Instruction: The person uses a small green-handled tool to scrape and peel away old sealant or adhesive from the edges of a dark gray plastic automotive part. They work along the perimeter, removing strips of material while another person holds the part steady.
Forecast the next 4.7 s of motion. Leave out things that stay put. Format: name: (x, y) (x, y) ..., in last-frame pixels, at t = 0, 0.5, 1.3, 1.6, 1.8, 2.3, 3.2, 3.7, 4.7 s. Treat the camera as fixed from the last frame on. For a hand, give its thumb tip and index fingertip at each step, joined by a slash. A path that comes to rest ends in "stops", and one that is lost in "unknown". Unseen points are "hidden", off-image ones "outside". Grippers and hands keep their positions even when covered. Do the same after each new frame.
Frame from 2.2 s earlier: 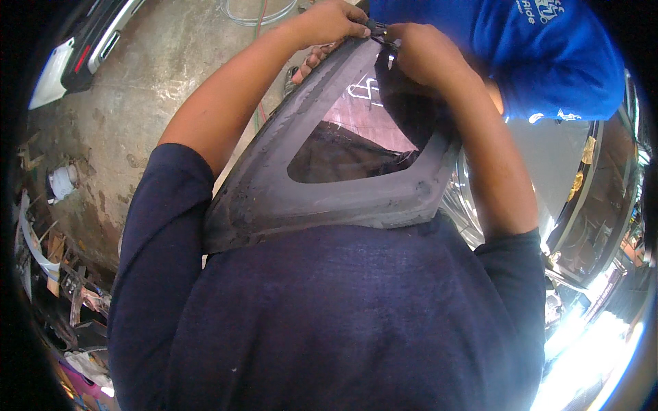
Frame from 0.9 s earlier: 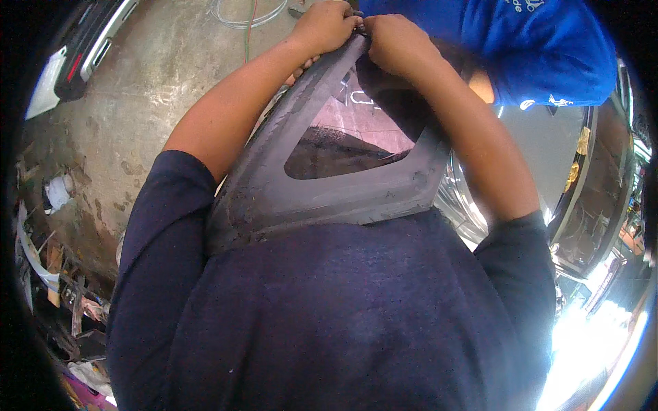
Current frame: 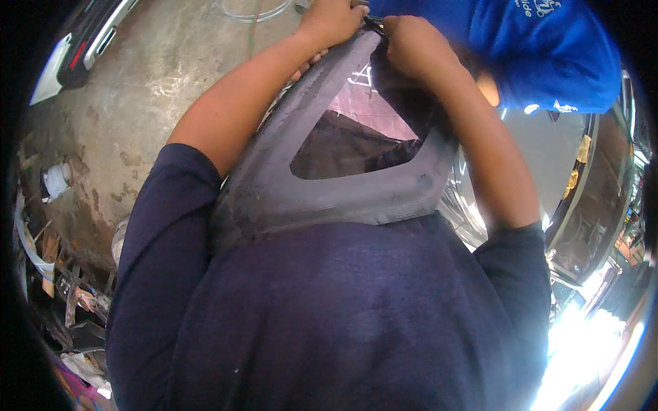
black sealant strip: (363, 12) (359, 7) (371, 14) (376, 18) (374, 14) (374, 13) (375, 23) stops
left hand: (360, 10)/(351, 10) (361, 7)/(350, 8) (369, 17)/(361, 12) (376, 24)/(369, 18) (377, 19)/(368, 14) (375, 14)/(365, 12) (378, 21)/(365, 19) stops

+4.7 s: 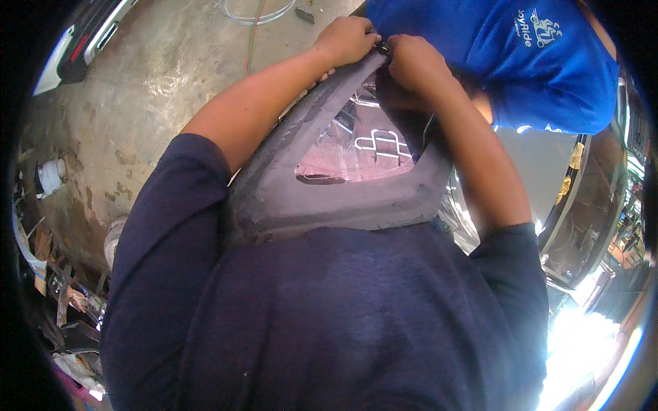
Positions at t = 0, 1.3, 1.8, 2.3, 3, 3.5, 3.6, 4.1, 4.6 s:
dark gray framed car window panel: (347, 158) (354, 162) (355, 158) (356, 159) (353, 158) (351, 147) (350, 145) (346, 144) (336, 139)
small green-handled knife: (383, 48) (399, 55) (402, 53) (402, 53) (404, 53) (415, 48) (412, 42) (408, 35) (396, 19)
black sealant strip: (375, 39) (389, 42) (384, 37) (385, 37) (382, 35) (399, 15) (399, 11) (392, 10) (371, 1)
left hand: (380, 38)/(367, 35) (397, 39)/(378, 38) (393, 31)/(373, 32) (393, 28)/(372, 30) (390, 45)/(383, 38) (399, 21)/(390, 16) (400, 18)/(392, 12) (393, 8)/(384, 5) outside
right hand: (399, 62)/(396, 54) (409, 65)/(404, 57) (415, 62)/(411, 53) (415, 64)/(412, 56) (427, 65)/(414, 53) (430, 60)/(413, 43) (430, 59)/(415, 41) (423, 49)/(418, 36) (416, 38)/(406, 24)

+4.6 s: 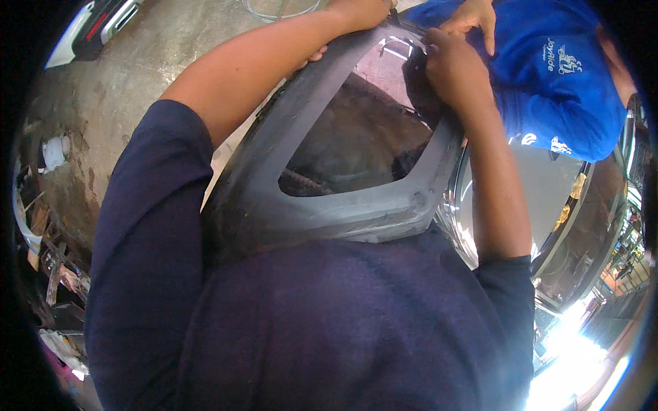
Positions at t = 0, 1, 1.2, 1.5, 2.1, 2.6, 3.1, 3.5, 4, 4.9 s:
dark gray framed car window panel: (345, 147) (340, 131) (340, 130) (343, 128) (347, 123) (347, 121) (346, 118) (349, 120) (342, 115) (347, 95)
small green-handled knife: (418, 34) (399, 13) (392, 9) (392, 1) outside (409, 2) outside (416, 2) (421, 2) outside
black sealant strip: (395, 14) outside outside outside outside outside outside outside outside outside
left hand: (389, 2)/outside outside outside outside outside outside outside outside outside outside
right hand: (436, 55)/(427, 40) (421, 24)/(414, 15) (405, 15)/(398, 7) (405, 10)/(406, 8) (418, 11)/(412, 4) (426, 8)/(420, 0) (425, 9)/(422, 4) (430, 13)/(424, 4) (437, 16)/(430, 7) (426, 8)/outside

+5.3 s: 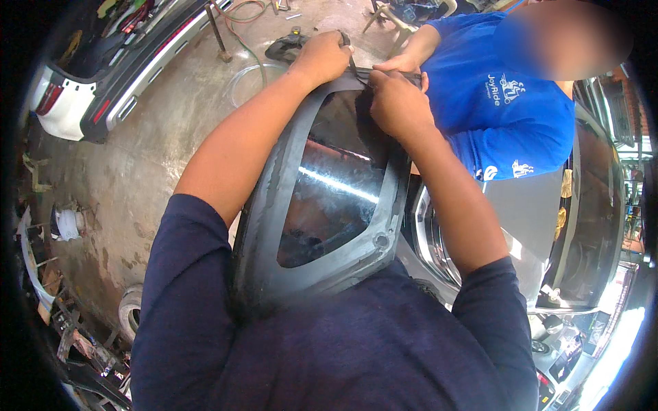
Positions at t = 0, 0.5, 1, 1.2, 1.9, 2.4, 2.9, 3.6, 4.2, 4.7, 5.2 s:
small green-handled knife: (366, 79) (373, 82) (373, 82) (380, 86) (377, 82) (387, 85) (392, 85) (396, 86) hidden hidden hidden
black sealant strip: (351, 58) (353, 58) (355, 56) (356, 57) (371, 67) (371, 70) (373, 67) (371, 64) (369, 58) stops
left hand: (353, 49)/(340, 47) (350, 42)/(336, 42) (349, 40)/(336, 39) (347, 39)/(335, 38) (364, 77)/(364, 64) (368, 62)/(359, 54) (360, 53)/(354, 50) (353, 47)/(348, 46) (353, 45)/(347, 44) (352, 44)/(345, 42) (361, 49)/(353, 46)
right hand: (381, 96)/(375, 83) (386, 96)/(375, 82) (389, 95)/(381, 83) (395, 99)/(386, 85) (390, 100)/(380, 81) (397, 98)/(385, 77) (406, 97)/(398, 81) (405, 98)/(400, 85) (400, 88)/(390, 73) (408, 93)/(406, 86) (414, 94)/(413, 82)

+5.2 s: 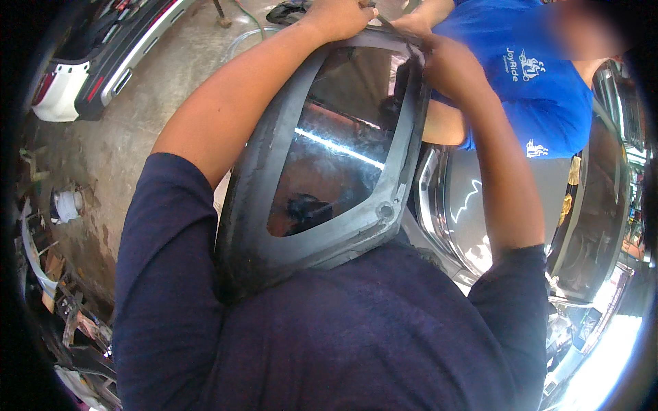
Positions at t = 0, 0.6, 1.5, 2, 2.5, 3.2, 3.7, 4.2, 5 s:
dark gray framed car window panel: (329, 152) (319, 140) (382, 161) (395, 211) (395, 202) (400, 208) (391, 183) (393, 178) (389, 182)
small green-handled knife: hidden (416, 141) (458, 158) (460, 188) (459, 181) (457, 187) (378, 188) (365, 181) (366, 161)
left hand: (368, 9)/(360, 5) (369, 36)/(350, 25) (350, 61)/(346, 51) (316, 172)/(329, 108) (365, 284)/(384, 264) (331, 198)/(335, 185) (328, 166)/(342, 169) (330, 153)/(341, 161) (331, 140)/(341, 143)
right hand: (426, 58)/(425, 45) (408, 147)/(423, 116) (447, 162)/(458, 147) (453, 197)/(467, 183) (453, 186)/(465, 174) (458, 193)/(460, 186) (393, 202)/(384, 187) (383, 191)/(372, 183) (381, 162)/(371, 153)

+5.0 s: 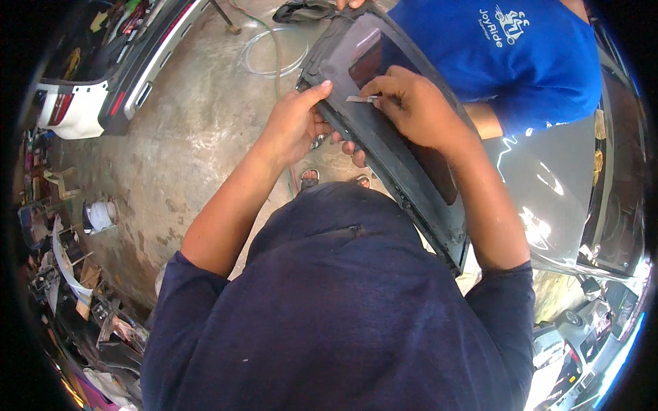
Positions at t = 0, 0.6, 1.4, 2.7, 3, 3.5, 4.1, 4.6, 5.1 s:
small green-handled knife: (366, 100) (355, 90) (350, 98) (372, 133) (376, 131) (349, 88) (361, 115) (381, 140) (397, 154)
right hand: (382, 98)/(369, 92) (362, 88)/(349, 84) (362, 103)/(351, 99) (386, 143)/(374, 135) (390, 137)/(379, 134) (364, 89)/(352, 83) (370, 116)/(362, 114) (392, 144)/(380, 139) (411, 157)/(398, 153)

